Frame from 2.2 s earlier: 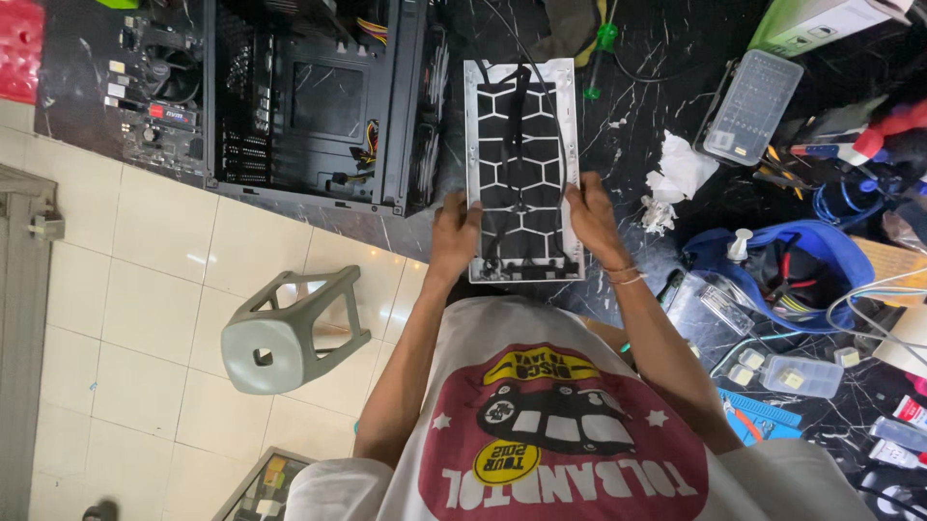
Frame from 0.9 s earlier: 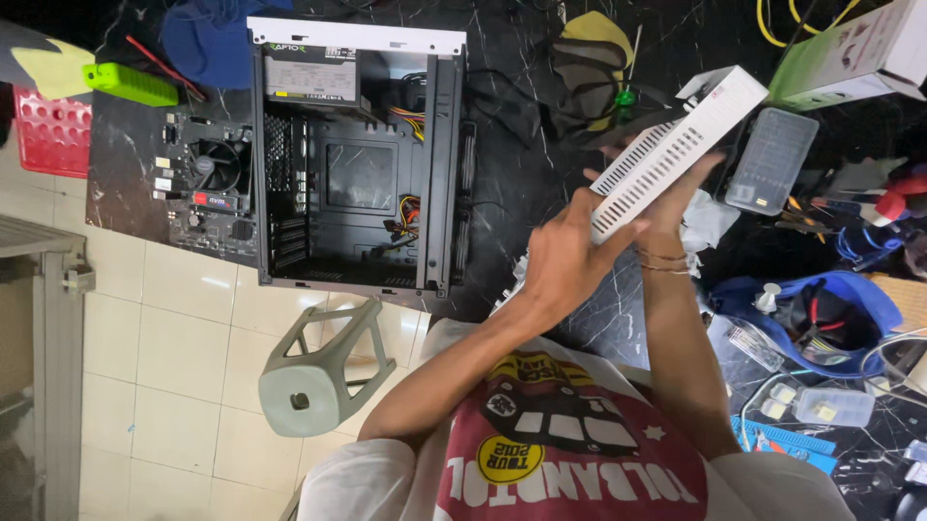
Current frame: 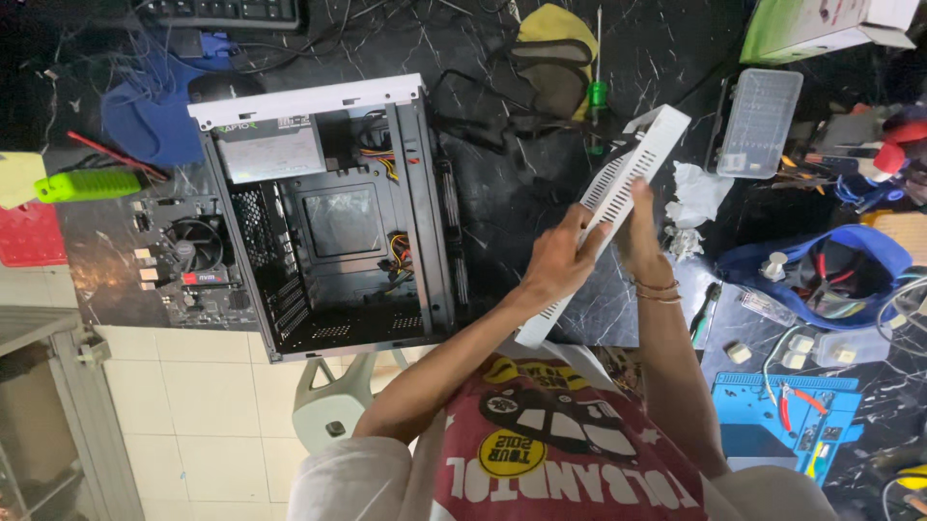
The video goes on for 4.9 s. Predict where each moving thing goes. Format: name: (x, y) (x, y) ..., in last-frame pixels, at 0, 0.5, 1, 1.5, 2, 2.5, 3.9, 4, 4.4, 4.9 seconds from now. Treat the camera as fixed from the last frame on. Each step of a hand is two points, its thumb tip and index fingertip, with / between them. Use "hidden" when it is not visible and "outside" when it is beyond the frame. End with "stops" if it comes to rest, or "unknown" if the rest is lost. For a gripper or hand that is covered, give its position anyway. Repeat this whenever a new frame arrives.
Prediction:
white PC case front panel: (601, 220) (585, 231) (605, 242) (610, 240) (607, 231) (572, 229) (586, 223) (582, 223) (550, 221) (530, 232)
black front panel cable bundle: (475, 119) (475, 119) (449, 102) (458, 105) (457, 95) (468, 128) (461, 148) (457, 148) (467, 182) (470, 191)
left hand: (609, 235)/(593, 240) (596, 238)/(583, 240) (615, 256)/(599, 258) (627, 263)/(613, 257) (607, 247)/(597, 252) (580, 231)/(559, 238) (594, 239)/(582, 254) (589, 239)/(577, 255) (549, 248)/(543, 265) (538, 250)/(525, 263)
right hand: (643, 183)/(609, 176) (500, 111)/(497, 72) (457, 134)/(456, 91) (454, 141)/(456, 122) (442, 124)/(449, 122) (468, 150)/(476, 144) (453, 167)/(444, 99) (448, 167)/(441, 98) (487, 166)/(474, 134) (483, 153)/(476, 149)

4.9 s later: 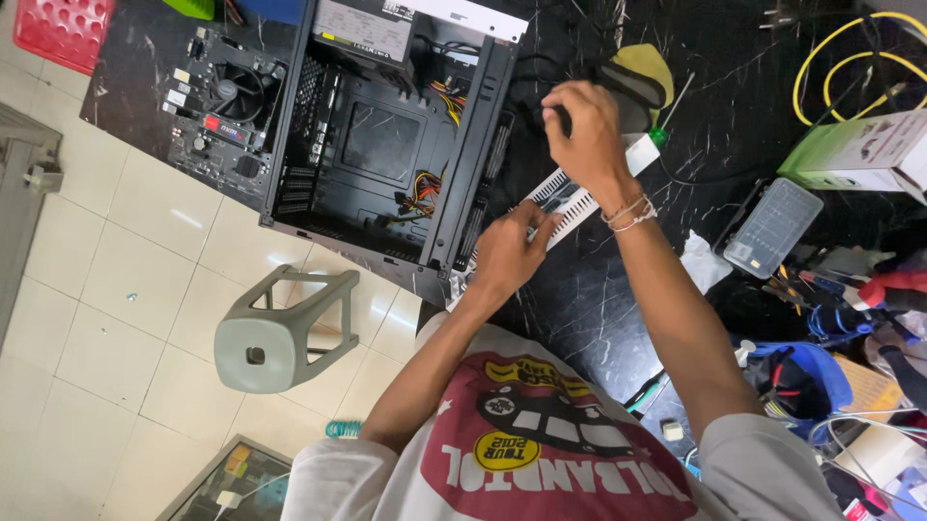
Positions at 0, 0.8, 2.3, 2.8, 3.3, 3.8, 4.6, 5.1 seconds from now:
black front panel cable bundle: (550, 109) hidden (424, 93) (411, 103) (447, 79) (458, 92) (441, 98) (371, 109)
left hand: (558, 226)/(539, 236) (500, 174)/(487, 177) (429, 119)/(428, 131) (415, 132)/(382, 178) (451, 77)/(447, 78) (470, 70)/(485, 71) (442, 97)/(454, 107) (359, 169)/(357, 159)
right hand: (551, 118)/(546, 113) (464, 83)/(457, 88) (447, 95)/(445, 67) (442, 109)/(434, 108) (434, 108)/(439, 108) (457, 110)/(443, 110) (449, 113)/(448, 113) (441, 117)/(435, 87)

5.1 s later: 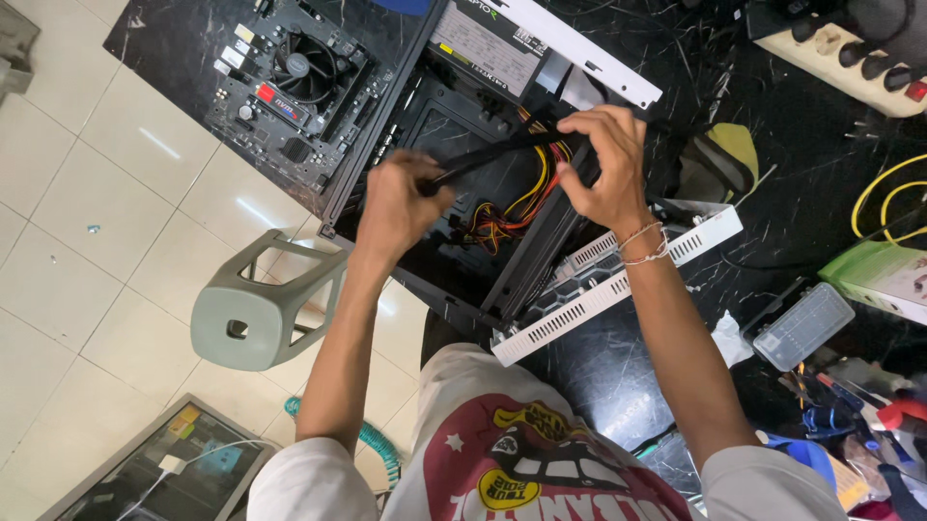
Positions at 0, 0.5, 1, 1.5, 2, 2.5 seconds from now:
black front panel cable bundle: (492, 151) (484, 144) (439, 141) (439, 141) (422, 165) (442, 146)
open black computer case: (479, 153) (479, 153) (479, 153) (479, 153) (456, 160) (464, 158)
left hand: (449, 201)/(446, 187) (457, 212)/(438, 191) (549, 147)/(585, 88) (553, 113)/(552, 64) (482, 178)/(483, 163) (628, 272)/(605, 246)
right hand: (557, 172)/(560, 139) (565, 169)/(569, 135) (589, 166)/(612, 115) (589, 162)/(611, 114) (634, 136)/(619, 118) (683, 134)/(663, 111)

